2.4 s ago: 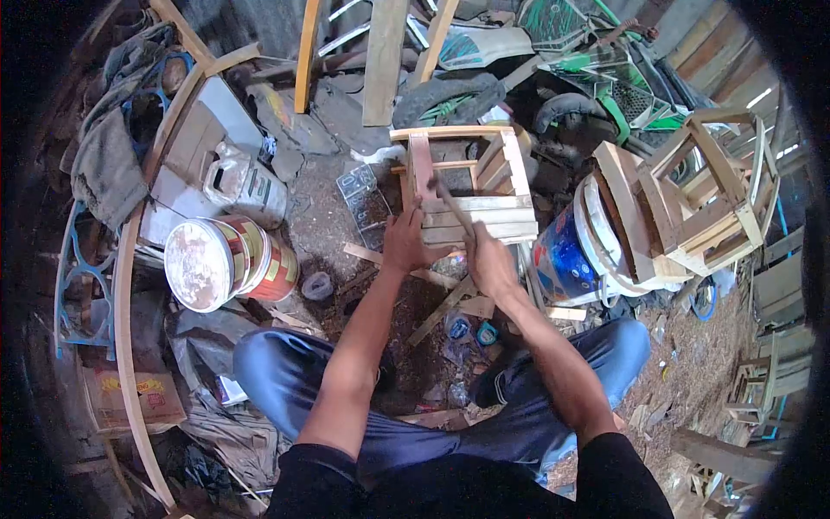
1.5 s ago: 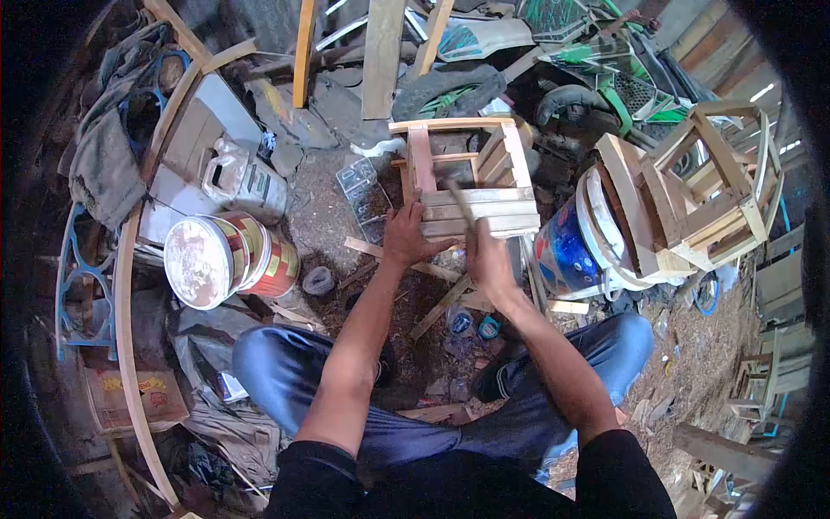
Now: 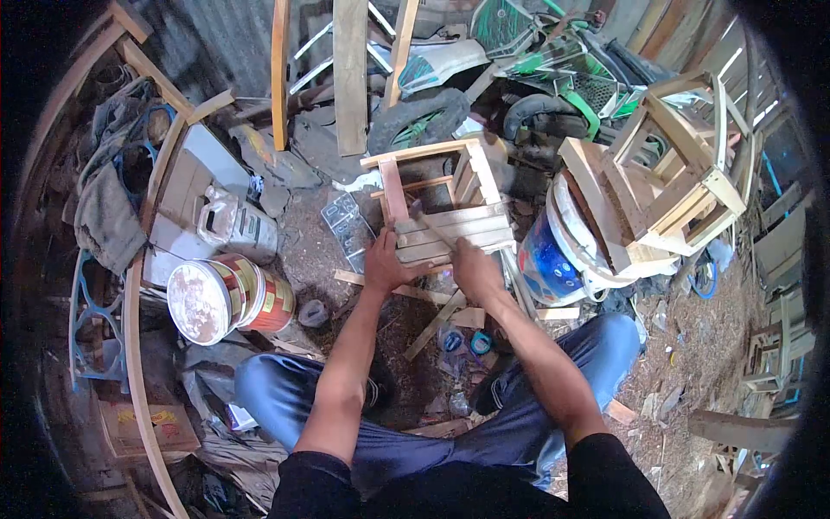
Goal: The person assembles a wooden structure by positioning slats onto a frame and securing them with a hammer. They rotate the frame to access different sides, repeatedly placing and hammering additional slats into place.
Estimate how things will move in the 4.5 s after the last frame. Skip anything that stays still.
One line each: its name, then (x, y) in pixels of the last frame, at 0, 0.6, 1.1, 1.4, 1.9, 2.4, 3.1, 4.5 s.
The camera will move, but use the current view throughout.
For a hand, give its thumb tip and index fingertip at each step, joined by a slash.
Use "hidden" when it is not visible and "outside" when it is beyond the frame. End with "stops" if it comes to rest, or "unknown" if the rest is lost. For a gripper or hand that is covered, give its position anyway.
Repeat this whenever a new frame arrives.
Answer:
wooden-handled hammer: (437, 231) (520, 229) (515, 223) (501, 207) (439, 247) (365, 285) (312, 295) (343, 203)
left hand: (430, 267)/(398, 235) (467, 229)/(451, 200) (469, 219)/(453, 216) (464, 235)/(455, 209) (382, 296)/(381, 286) (301, 339)/(302, 330) (308, 317)/(308, 321) (341, 238)/(349, 236)
right hand: (458, 255)/(463, 249) (517, 247)/(525, 249) (501, 243)/(516, 237) (499, 238)/(513, 224) (455, 277)/(459, 256) (372, 305)/(381, 297) (323, 315)/(324, 304) (355, 231)/(356, 215)

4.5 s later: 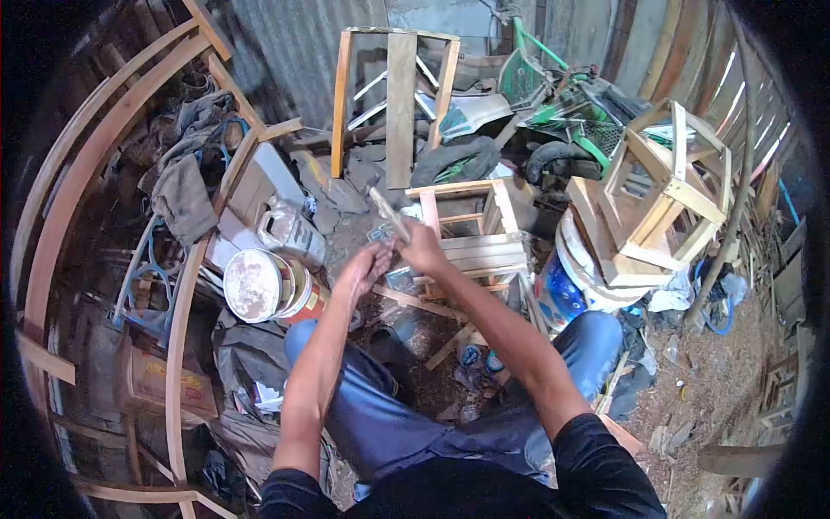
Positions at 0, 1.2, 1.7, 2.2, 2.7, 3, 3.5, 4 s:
wooden-handled hammer: (390, 215) (469, 249) (472, 258) (461, 242) (447, 245) (447, 242) (446, 250) (447, 255)
left hand: (385, 244)/(392, 244) (424, 250)/(423, 248) stops
right hand: (397, 237)/(399, 226) (472, 268)/(478, 260) (476, 277)/(483, 273) (468, 264)/(472, 259) (460, 270)/(468, 267) (460, 270)/(468, 272) (462, 274)/(467, 271) (462, 278)/(468, 275)

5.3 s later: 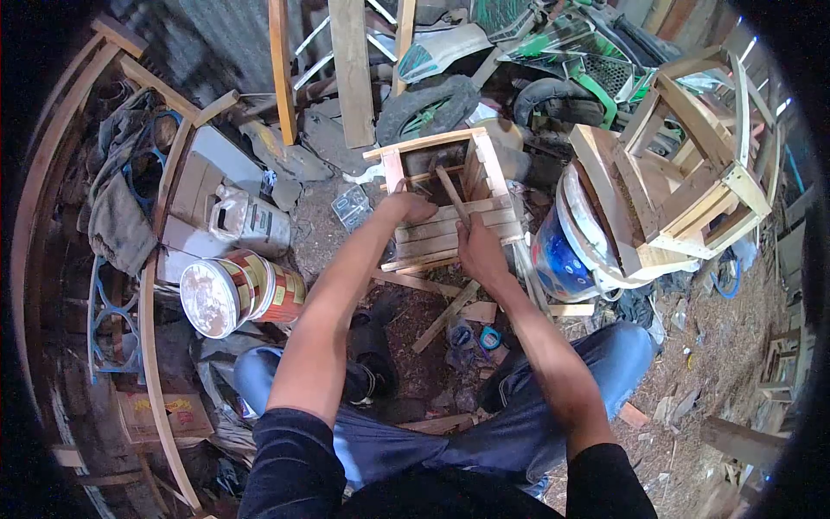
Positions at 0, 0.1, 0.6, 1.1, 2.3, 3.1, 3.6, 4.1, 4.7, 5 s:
wooden-handled hammer: (453, 197) (453, 196) (453, 196) (452, 197) (436, 214) (434, 234) (430, 234) (424, 225) (422, 226) (434, 233)
left hand: (424, 213)/(424, 217) (425, 211)/(427, 214) (434, 210)/(420, 212) (435, 210)/(423, 211) (399, 223)/(398, 215) stops
right hand: (459, 225)/(471, 225) (462, 226)/(473, 225) (464, 228)/(475, 225) (463, 229)/(473, 229) (450, 242)/(460, 243) (450, 263)/(460, 260) (445, 277)/(456, 259) (439, 254)/(450, 251) (439, 253)/(451, 253) (452, 264)/(459, 256)

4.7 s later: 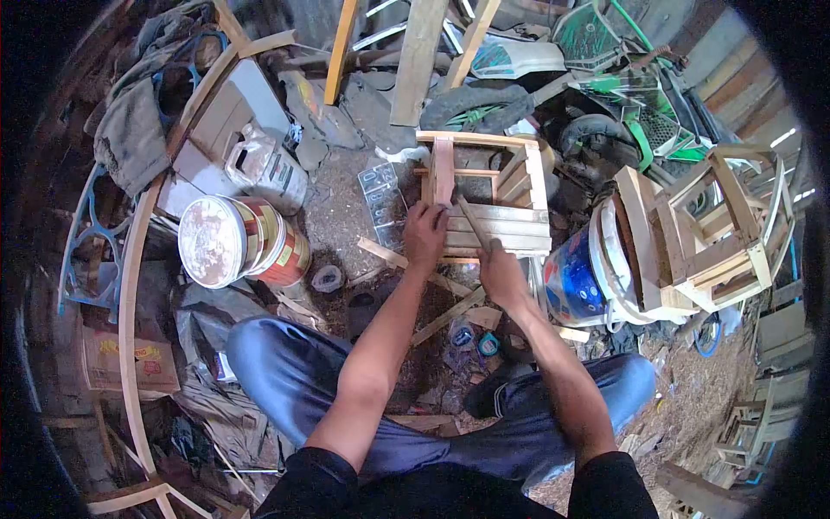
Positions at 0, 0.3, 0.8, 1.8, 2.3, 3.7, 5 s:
left hand: (447, 214)/(442, 206) (446, 211)/(441, 206) (446, 212)/(442, 206) (428, 219)/(429, 211) (442, 217)/(437, 212) (451, 215)/(449, 211) (434, 215)/(434, 208)

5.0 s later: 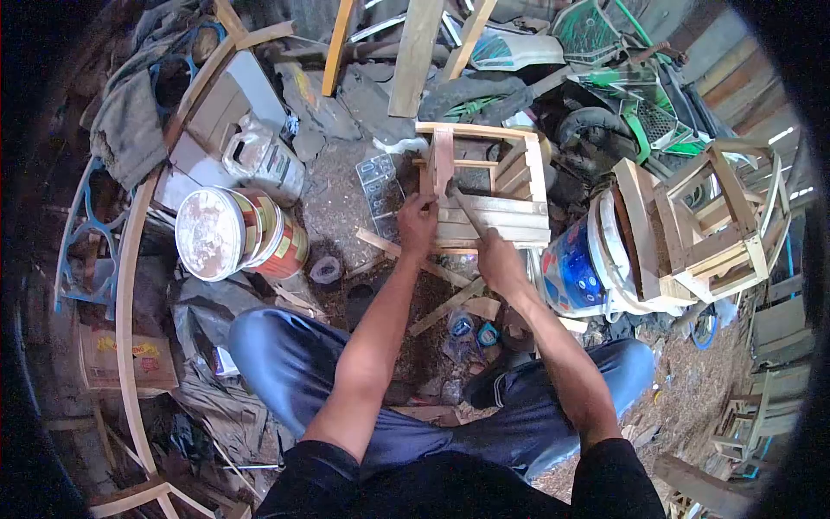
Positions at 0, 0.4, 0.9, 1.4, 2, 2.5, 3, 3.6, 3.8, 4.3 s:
wooden-handled hammer: (467, 210) (469, 208) (490, 191) (466, 218) (495, 186) (465, 217) (464, 208) (464, 215) (466, 213) (467, 206)
left hand: (435, 204)/(434, 198) (434, 203)/(434, 196) (434, 204)/(434, 199) (433, 206)/(432, 201) (425, 203)/(432, 196) (418, 206)/(427, 198) stops
right hand: (481, 236)/(490, 239) (482, 235)/(493, 238) (488, 230)/(495, 233) (480, 250)/(485, 250) (489, 225)/(494, 229) (477, 250)/(481, 245) (484, 239)/(490, 235) (482, 248)/(489, 246) (476, 250)/(484, 248) (480, 255)/(489, 249)

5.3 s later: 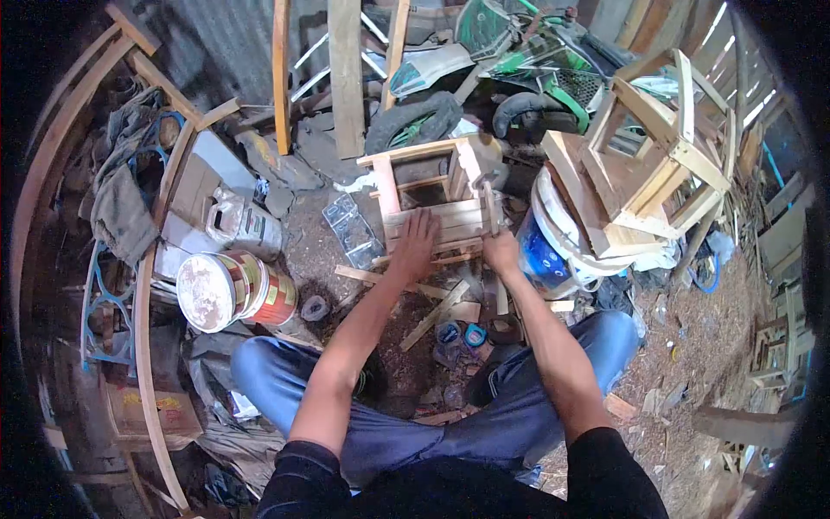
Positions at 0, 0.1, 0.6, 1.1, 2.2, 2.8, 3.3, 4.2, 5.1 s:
wooden-handled hammer: (490, 210) (499, 216) (505, 209) (513, 201) (403, 203) (424, 169) (398, 167) (400, 187) (475, 216)
wooden frame with slats: (428, 202) (431, 203) (423, 208) (429, 202) (401, 206) (403, 194) (399, 203) (382, 222) (389, 230)
left hand: (442, 257)/(437, 218) (431, 243)/(437, 203) (443, 210)/(419, 169) (389, 189)/(368, 169) (359, 269)/(354, 265) (396, 281)/(400, 252) (353, 232)/(346, 222) (342, 208)/(343, 206) (425, 254)/(413, 261)
right hand: (480, 234)/(486, 235) (491, 234)/(499, 237) (492, 227)/(496, 232) (490, 208)/(485, 211) (411, 238)/(418, 220) (420, 212)/(427, 197) (404, 208)/(412, 195) (423, 220)/(417, 201) (467, 228)/(466, 250)

